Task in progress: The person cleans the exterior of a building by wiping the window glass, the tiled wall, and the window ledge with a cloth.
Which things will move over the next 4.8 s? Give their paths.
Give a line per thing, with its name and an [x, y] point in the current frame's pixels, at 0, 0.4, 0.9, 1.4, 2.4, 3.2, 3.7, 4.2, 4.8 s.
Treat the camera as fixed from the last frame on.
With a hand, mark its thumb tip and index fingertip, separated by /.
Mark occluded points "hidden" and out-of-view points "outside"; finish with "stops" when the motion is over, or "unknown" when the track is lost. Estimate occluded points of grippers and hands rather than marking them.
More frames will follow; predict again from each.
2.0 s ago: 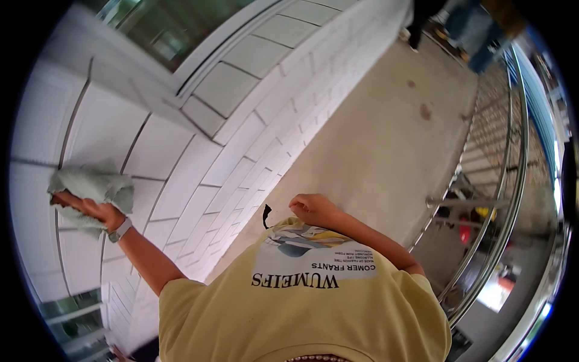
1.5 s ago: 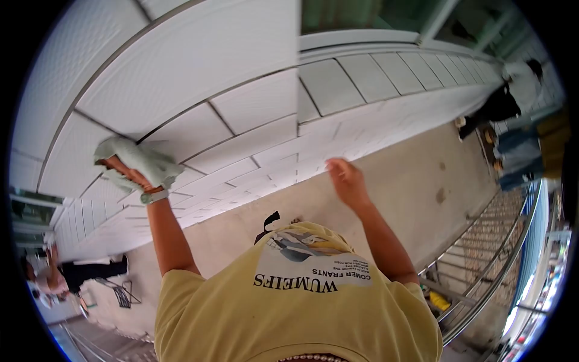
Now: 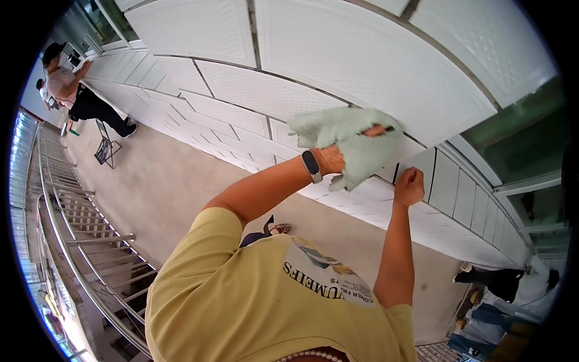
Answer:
light green cleaning cloth: [353, 140] [329, 146] [228, 110] [229, 125] [230, 116] outside [488, 62] hidden hidden
left hand: [375, 151]/[382, 129] [334, 165]/[349, 147] [226, 97]/[223, 92] [221, 107]/[228, 102] [221, 94]/[229, 92] unknown

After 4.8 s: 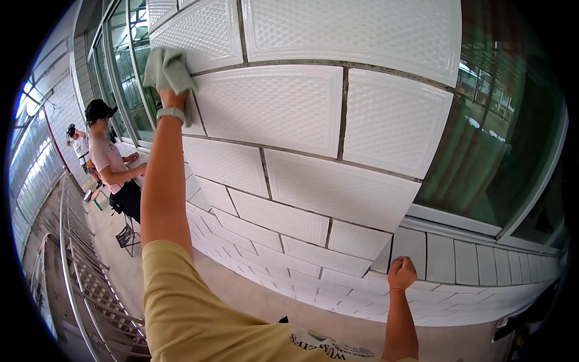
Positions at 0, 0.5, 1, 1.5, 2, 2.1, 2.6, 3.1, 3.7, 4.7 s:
light green cleaning cloth: [169, 74] [234, 200] [326, 286] [366, 329] [393, 294] [391, 273] [404, 215] [456, 70] [436, 76] [386, 239]
left hand: [185, 74]/[177, 65] [235, 187]/[227, 179] [339, 288]/[341, 268] [345, 322]/[351, 314] [358, 251]/[366, 235] [355, 242]/[359, 225] [348, 240]/[351, 227] [348, 240]/[349, 227] [348, 240]/[350, 224] [373, 235]/[374, 218]
right hand: [401, 256]/[400, 259] [402, 256]/[401, 259] [374, 286]/[373, 281] [381, 325]/[370, 318] [404, 291]/[397, 282] [403, 276]/[394, 270] [397, 240]/[388, 221] [442, 102]/[443, 79] [426, 93]/[421, 84] [381, 244]/[376, 245]

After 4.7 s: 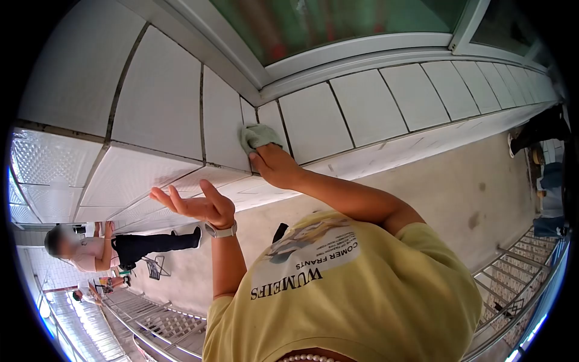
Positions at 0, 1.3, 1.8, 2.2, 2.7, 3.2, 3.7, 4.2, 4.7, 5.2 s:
light green cleaning cloth: [259, 138] [450, 97] [462, 91] [460, 89] [457, 88] [458, 89] [457, 93] [462, 94] stops
left hand: [202, 179]/[170, 178] [213, 147]/[212, 134] [265, 165]/[259, 155] [325, 129]/[317, 111] [323, 132]/[317, 119] [325, 135]/[322, 125] [326, 146]/[311, 125] stops
right hand: [252, 152]/[253, 151] [445, 102]/[450, 97] [457, 93]/[460, 90] stops

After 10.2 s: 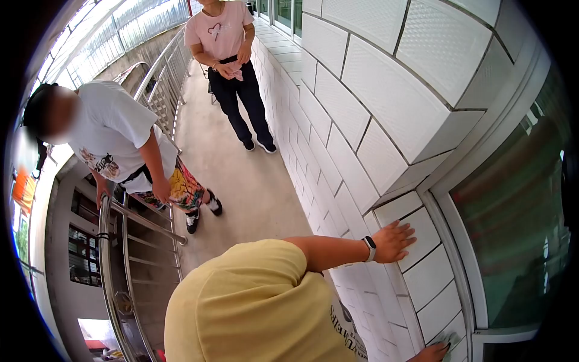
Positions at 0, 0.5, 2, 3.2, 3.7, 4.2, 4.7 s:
light green cleaning cloth: [446, 344] [444, 344] [458, 331] [459, 327] [473, 318] [464, 279] [443, 222]
left hand: [406, 251]/[414, 236] [407, 251]/[415, 236] [406, 247]/[416, 241] [405, 222]/[412, 215] stops
right hand: [446, 342]/[450, 344] [444, 344]/[448, 345] [456, 327]/[459, 330] [456, 327]/[459, 326] [468, 319]/[475, 317] [461, 286]/[466, 280] [435, 234]/[439, 221]

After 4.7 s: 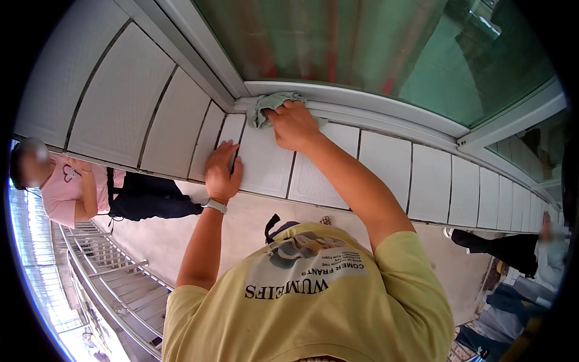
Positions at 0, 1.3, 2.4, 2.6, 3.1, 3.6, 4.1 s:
light green cleaning cloth: [274, 107] [445, 148] [252, 112] [236, 113] [310, 113] [450, 148] [464, 158]
right hand: [280, 126]/[270, 112] [440, 157]/[442, 159] [258, 129]/[258, 121] [240, 126]/[241, 117] [328, 124]/[328, 114] [455, 156]/[461, 157] [474, 158]/[478, 154]

